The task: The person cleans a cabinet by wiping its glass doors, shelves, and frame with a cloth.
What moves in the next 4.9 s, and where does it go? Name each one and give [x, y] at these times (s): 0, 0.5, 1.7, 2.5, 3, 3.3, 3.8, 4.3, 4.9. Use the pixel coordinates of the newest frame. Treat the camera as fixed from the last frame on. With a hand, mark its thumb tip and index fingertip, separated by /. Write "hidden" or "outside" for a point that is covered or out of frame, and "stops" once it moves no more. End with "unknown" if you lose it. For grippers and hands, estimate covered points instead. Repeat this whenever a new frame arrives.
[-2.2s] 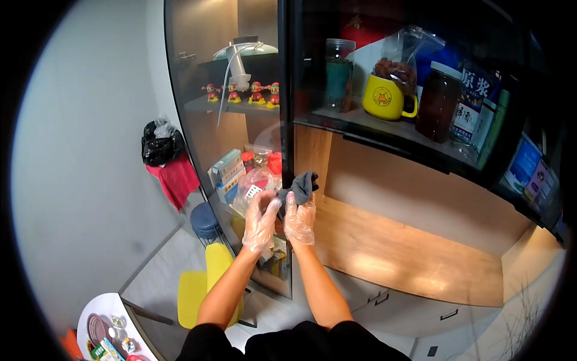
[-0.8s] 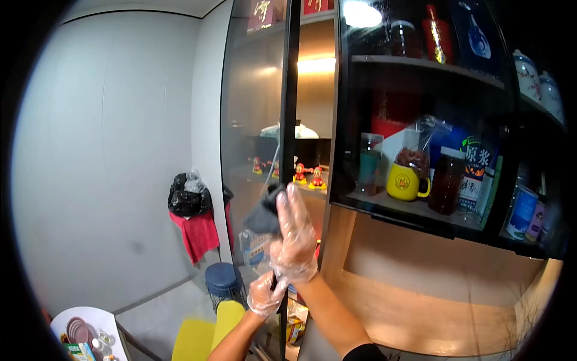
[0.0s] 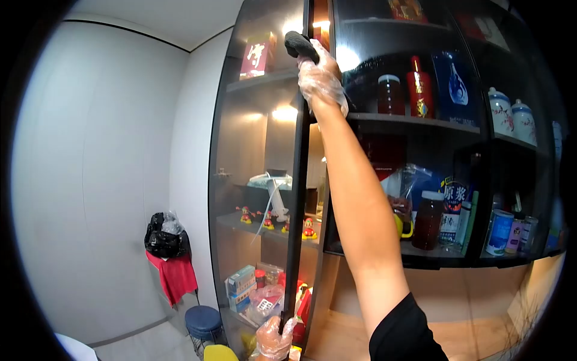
dark gray cleaning cloth: [300, 47] [294, 265] [310, 298] [296, 89] [213, 226] [310, 90] [198, 182] [308, 59] [202, 154]
tall black-framed glass cabinet door: [257, 239] [257, 257] [273, 257] [267, 250] stops
left hand: [295, 319]/[281, 330] [294, 320]/[282, 327] [311, 328]/[307, 322] [250, 311]/[246, 290] [253, 300]/[242, 278] [253, 297]/[244, 277] [248, 295]/[242, 278] stops
right hand: [301, 53]/[312, 44] [302, 276]/[303, 245] [269, 304]/[254, 290] [288, 93]/[310, 73] [227, 232]/[215, 220] [312, 80]/[317, 62] [205, 186]/[200, 179] [305, 69]/[321, 51] [210, 150]/[204, 142]

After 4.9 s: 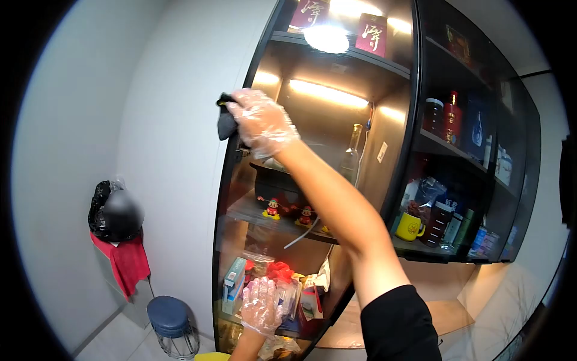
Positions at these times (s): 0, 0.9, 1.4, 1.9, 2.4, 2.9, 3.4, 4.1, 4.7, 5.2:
dark gray cleaning cloth: [227, 117] [212, 256] [357, 105] [305, 242] [345, 208] [325, 265] [356, 239] [353, 243] [335, 180] [226, 311]
left hand: [280, 303]/[270, 284] [278, 323]/[267, 297] [285, 326]/[273, 302] [307, 332]/[302, 309] [307, 342]/[301, 319] [326, 351]/[320, 329] [342, 352]/[337, 331] [337, 350]/[331, 330] [297, 348]/[289, 325] [222, 347]/[214, 327]
right hand: [244, 115]/[235, 99] [227, 262]/[215, 253] [360, 122]/[367, 104] [314, 240]/[305, 229] [356, 223]/[353, 209] [346, 265]/[335, 260] [370, 243]/[362, 235] [368, 248]/[360, 240] [340, 196]/[347, 173] [231, 311]/[223, 302]

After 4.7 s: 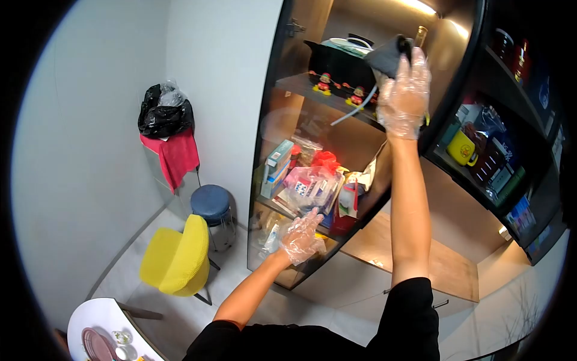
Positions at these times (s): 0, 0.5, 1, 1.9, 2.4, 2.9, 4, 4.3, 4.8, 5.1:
dark gray cleaning cloth: [390, 60] [262, 192] [288, 66] [408, 49] [331, 216] [338, 192] [244, 210] [246, 241] [271, 223] [319, 184]
left hand: [321, 243]/[320, 215] [249, 229]/[246, 207] [272, 241]/[270, 220] [329, 273]/[327, 253] [325, 288]/[324, 271] [333, 285]/[330, 270] [264, 266]/[261, 256] [260, 272]/[256, 262] [262, 272]/[253, 260] [276, 276]/[268, 261]
right hand: [395, 77]/[404, 56] [267, 193]/[261, 182] [300, 76]/[299, 61] [416, 63]/[422, 47] [336, 218]/[328, 212] [350, 196]/[345, 189] [257, 217]/[252, 210] [256, 246]/[248, 242] [284, 225]/[279, 220] [327, 196]/[331, 187]

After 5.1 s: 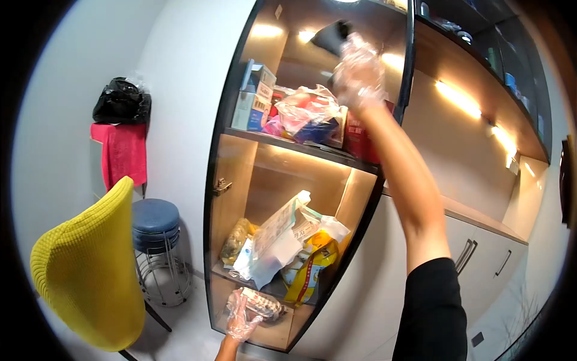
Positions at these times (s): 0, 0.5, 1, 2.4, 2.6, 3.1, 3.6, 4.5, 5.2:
dark gray cleaning cloth: [334, 41] [296, 170] [268, 253] [339, 248] [307, 322] [324, 294] [311, 282] [247, 277] [208, 323]
left hand: [263, 319]/[243, 293] [266, 323]/[252, 297] [270, 323]/[257, 299] [272, 321]/[276, 313] [268, 328]/[270, 320] [265, 327]/[269, 319] [262, 334]/[265, 326] [240, 354]/[240, 353] outside
right hand: [345, 64]/[348, 47] [324, 168]/[316, 159] [288, 263]/[277, 249] [353, 263]/[343, 256] [315, 327]/[312, 325] [334, 298]/[327, 296] [324, 281]/[315, 279] [269, 281]/[252, 272] [219, 329]/[210, 322]

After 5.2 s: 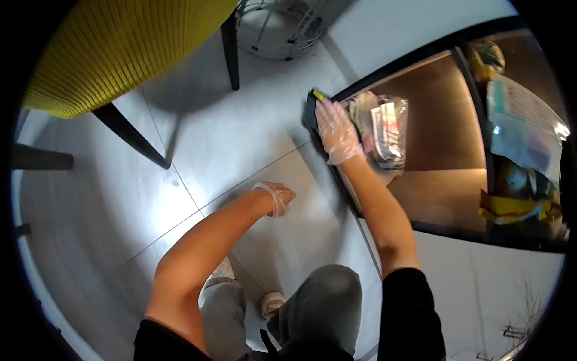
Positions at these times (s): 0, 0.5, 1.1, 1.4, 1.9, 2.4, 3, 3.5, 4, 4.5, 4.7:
dark gray cleaning cloth: [314, 110] [426, 112] [361, 180] [470, 133] [392, 216] [355, 230] [526, 290] hidden hidden hidden hidden
left hand: [282, 205]/[285, 199] [303, 200]/[304, 195] [296, 208]/[296, 200] [305, 205]/[306, 198] [300, 216]/[299, 209] [309, 217]/[313, 210] unknown
right hand: [324, 129]/[319, 110] [444, 142]/[441, 111] [371, 195]/[369, 181] [444, 165]/[454, 140] [403, 230]/[399, 216] [356, 231]/[356, 228] [527, 292]/[532, 291] unknown

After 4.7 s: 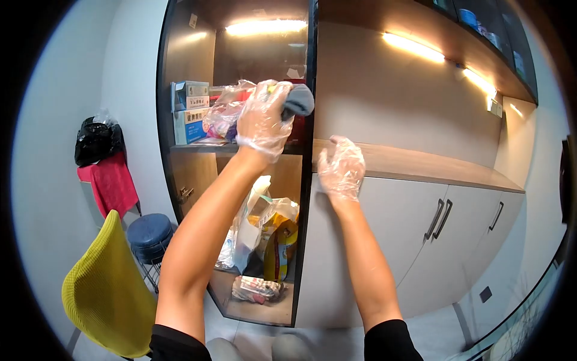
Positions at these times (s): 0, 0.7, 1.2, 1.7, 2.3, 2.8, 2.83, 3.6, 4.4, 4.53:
dark gray cleaning cloth: [298, 101] [300, 126] [294, 29] [312, 24] [297, 8] [328, 47] [328, 53] [301, 99] [223, 279] [229, 296]
tall black-framed glass cabinet door: [234, 101] [234, 101] [234, 101] [234, 101] [234, 101] [234, 101] [234, 101] [234, 90] [211, 114] [203, 117]
left hand: [289, 113]/[290, 88] [281, 122]/[294, 108] [287, 40]/[279, 25] [311, 39]/[305, 34] [292, 21]/[290, 8] [326, 53]/[322, 41] [325, 59]/[322, 45] [320, 76]/[316, 73] [246, 273]/[230, 196] [250, 299]/[226, 224]
right hand: [329, 150]/[333, 140] [322, 158]/[326, 161] [322, 159]/[326, 161] [322, 159]/[324, 160] [320, 160]/[324, 160] [323, 161]/[325, 159] [323, 161]/[325, 159] [320, 161]/[324, 161] [256, 242]/[271, 210] [251, 251]/[258, 223]

